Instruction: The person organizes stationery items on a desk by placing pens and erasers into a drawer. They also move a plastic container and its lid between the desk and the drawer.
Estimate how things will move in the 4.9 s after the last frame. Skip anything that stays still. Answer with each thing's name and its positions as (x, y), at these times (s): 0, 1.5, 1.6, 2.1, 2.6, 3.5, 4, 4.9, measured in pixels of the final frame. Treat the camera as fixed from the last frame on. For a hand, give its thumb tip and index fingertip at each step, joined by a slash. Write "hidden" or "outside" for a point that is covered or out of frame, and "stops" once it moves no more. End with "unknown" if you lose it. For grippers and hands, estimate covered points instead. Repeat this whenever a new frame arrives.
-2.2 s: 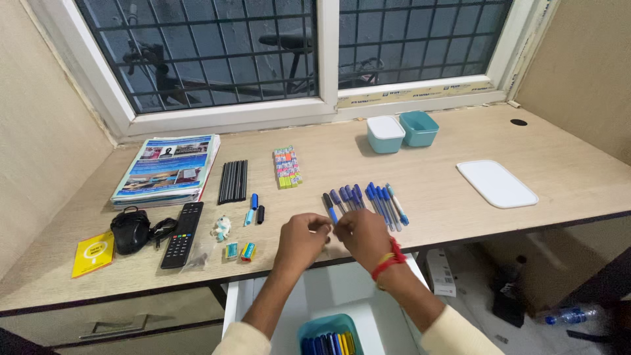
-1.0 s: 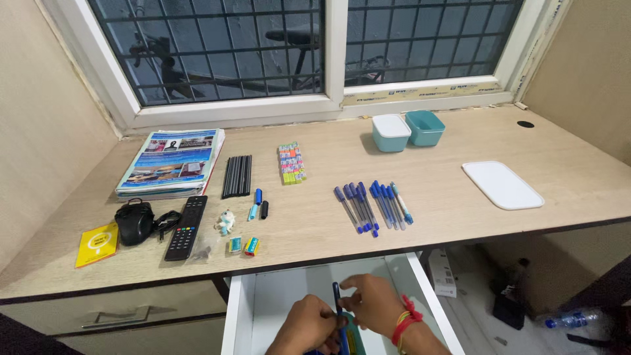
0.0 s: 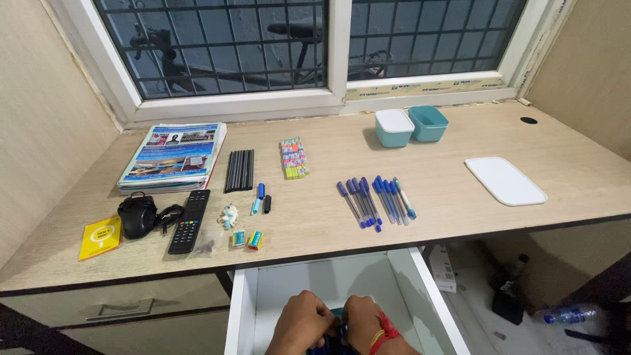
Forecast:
clear pen with blue cap: (351, 204) (349, 204) (349, 205) (319, 248) (317, 298) hidden hidden hidden
left hand: (331, 320)/(327, 328) (342, 229)/(343, 236) (340, 234)/(343, 240) (321, 260)/(322, 272) (325, 293)/(314, 276) (316, 287)/(313, 295) (313, 288)/(310, 296) (309, 281)/(309, 291)
right hand: (348, 333)/(348, 323) (358, 221)/(359, 220) (356, 225)/(358, 227) (332, 283)/(341, 283) (323, 336)/(333, 335) (328, 354)/(329, 348) (330, 346)/(328, 343) (356, 222)/(362, 228)

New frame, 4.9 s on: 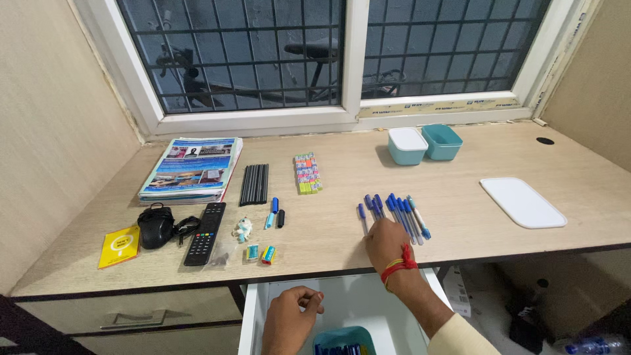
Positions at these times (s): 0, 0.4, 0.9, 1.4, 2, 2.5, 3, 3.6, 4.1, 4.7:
clear pen with blue cap and end: (365, 226) (342, 283) (332, 333) (331, 345) hidden hidden hidden hidden hidden hidden
clear pen with blue cap and end: (375, 213) (375, 213) (375, 213) (375, 213) (375, 213) (375, 213) (375, 213) (374, 215) (344, 235) (338, 305)
left hand: (321, 296)/(321, 306) (315, 283)/(319, 288) (333, 306)/(326, 311) (335, 320)/(330, 323) (327, 314)/(327, 323) (327, 313)/(325, 322) (322, 307)/(322, 316) (355, 240)/(359, 242) (341, 234)/(343, 239) (330, 271)/(324, 273)
right hand: (370, 237)/(375, 243) (349, 297)/(354, 299) outside outside outside outside (339, 350)/(350, 353) (381, 229)/(381, 231) (357, 253)/(355, 251) (348, 337)/(350, 338)

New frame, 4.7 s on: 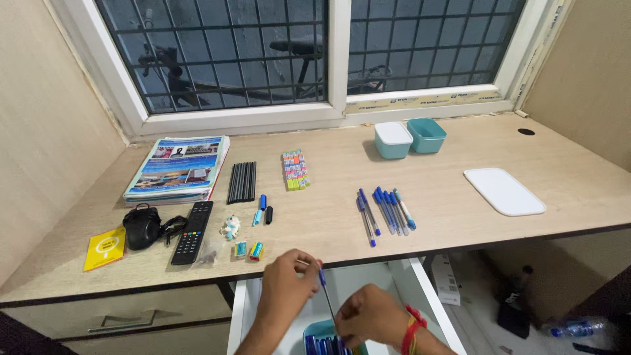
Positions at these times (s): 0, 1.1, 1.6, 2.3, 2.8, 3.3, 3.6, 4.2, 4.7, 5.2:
clear pen with blue cap and end: (366, 222) (366, 222) (366, 222) (366, 220) (349, 227) (337, 285) (333, 325) hidden hidden hidden
left hand: (319, 264)/(314, 267) (321, 337)/(320, 334) (321, 340)/(316, 341) (351, 244)/(351, 247) (347, 225)/(347, 232) (332, 245)/(325, 245) (338, 305)/(331, 297) (327, 327)/(325, 327) (315, 335)/(322, 332) (319, 337)/(322, 334)
right hand: (338, 328)/(340, 329) outside outside (364, 239)/(369, 237) (352, 246)/(360, 242) (343, 311)/(345, 314) (341, 344)/(350, 347) outside stops

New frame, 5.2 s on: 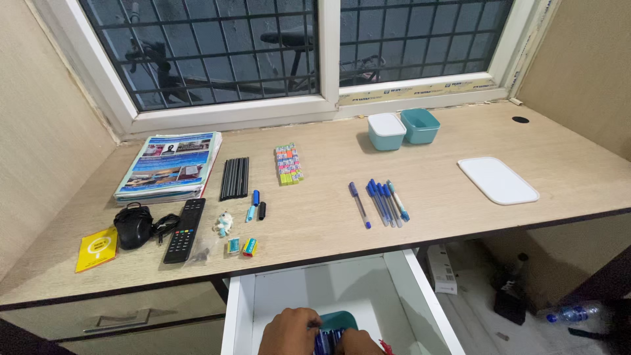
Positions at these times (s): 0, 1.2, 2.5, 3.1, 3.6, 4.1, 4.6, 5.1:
clear pen with blue cap and end: (359, 205) (352, 204) (327, 337) hidden hidden hidden hidden hidden
blue ballpoint pen: (377, 206) (377, 206) (377, 206) (377, 206) (377, 206) (377, 206) (372, 202) (339, 233)
left hand: (314, 333)/(318, 329) (343, 208)/(349, 211) (320, 319)/(325, 318) (323, 330)/(324, 332) (323, 328)/(324, 329) (346, 253)/(349, 252) (362, 208)/(365, 206) (337, 216)/(332, 222)
right hand: outside/(341, 354) (363, 218)/(359, 217) outside/(355, 350) (345, 353)/(351, 346) (349, 349)/(355, 344) (352, 267)/(352, 269) (374, 219)/(379, 219) (347, 251)/(351, 248)

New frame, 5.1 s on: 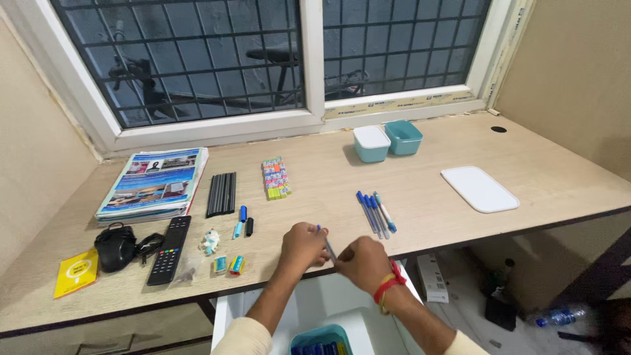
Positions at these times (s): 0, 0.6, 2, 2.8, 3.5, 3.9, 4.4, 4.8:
blue ballpoint pen: (328, 247) (316, 325) outside hidden hidden hidden hidden hidden
blue ballpoint pen: (369, 214) (369, 214) (369, 214) (369, 214) (328, 236) (322, 269) (332, 338) outside
left hand: (326, 229)/(321, 235) (320, 315)/(308, 303) (327, 344)/(320, 347) (342, 244)/(345, 242) (323, 231)/(323, 226) (315, 238)/(312, 237) (335, 297)/(328, 301) (325, 318)/(321, 322)
right hand: (337, 264)/(341, 261) outside/(348, 351) outside (364, 242)/(368, 239) (344, 253)/(340, 247) (332, 294)/(336, 288) (345, 350)/(347, 348) (344, 343)/(349, 340)

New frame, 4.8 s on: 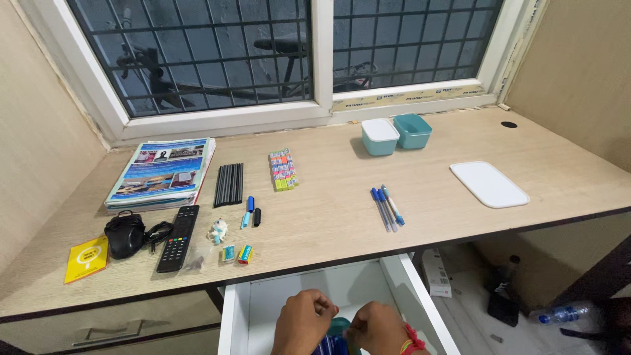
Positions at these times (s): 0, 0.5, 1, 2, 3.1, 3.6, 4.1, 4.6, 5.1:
blue ballpoint pen: (342, 347) (335, 342) (344, 328) (344, 335) hidden hidden hidden hidden hidden
clear ballpoint pen with blue cap: (384, 210) (384, 210) (384, 210) (384, 210) (384, 210) (367, 213) (339, 294) (337, 336) (341, 346)
left hand: (334, 311)/(330, 314) (334, 315)/(331, 318) (339, 305)/(339, 312) (335, 346)/(335, 331) (358, 236)/(356, 235) (364, 216)/(365, 222) (332, 264)/(324, 277) (339, 334)/(330, 328) (339, 340)/(334, 334)
right hand: (352, 336)/(357, 333) (343, 342)/(351, 338) (347, 317)/(351, 318) (358, 335)/(352, 328) (368, 228)/(364, 227) (375, 226)/(375, 224) (347, 320)/(352, 315) (357, 354)/(368, 345) (355, 352)/(358, 349)

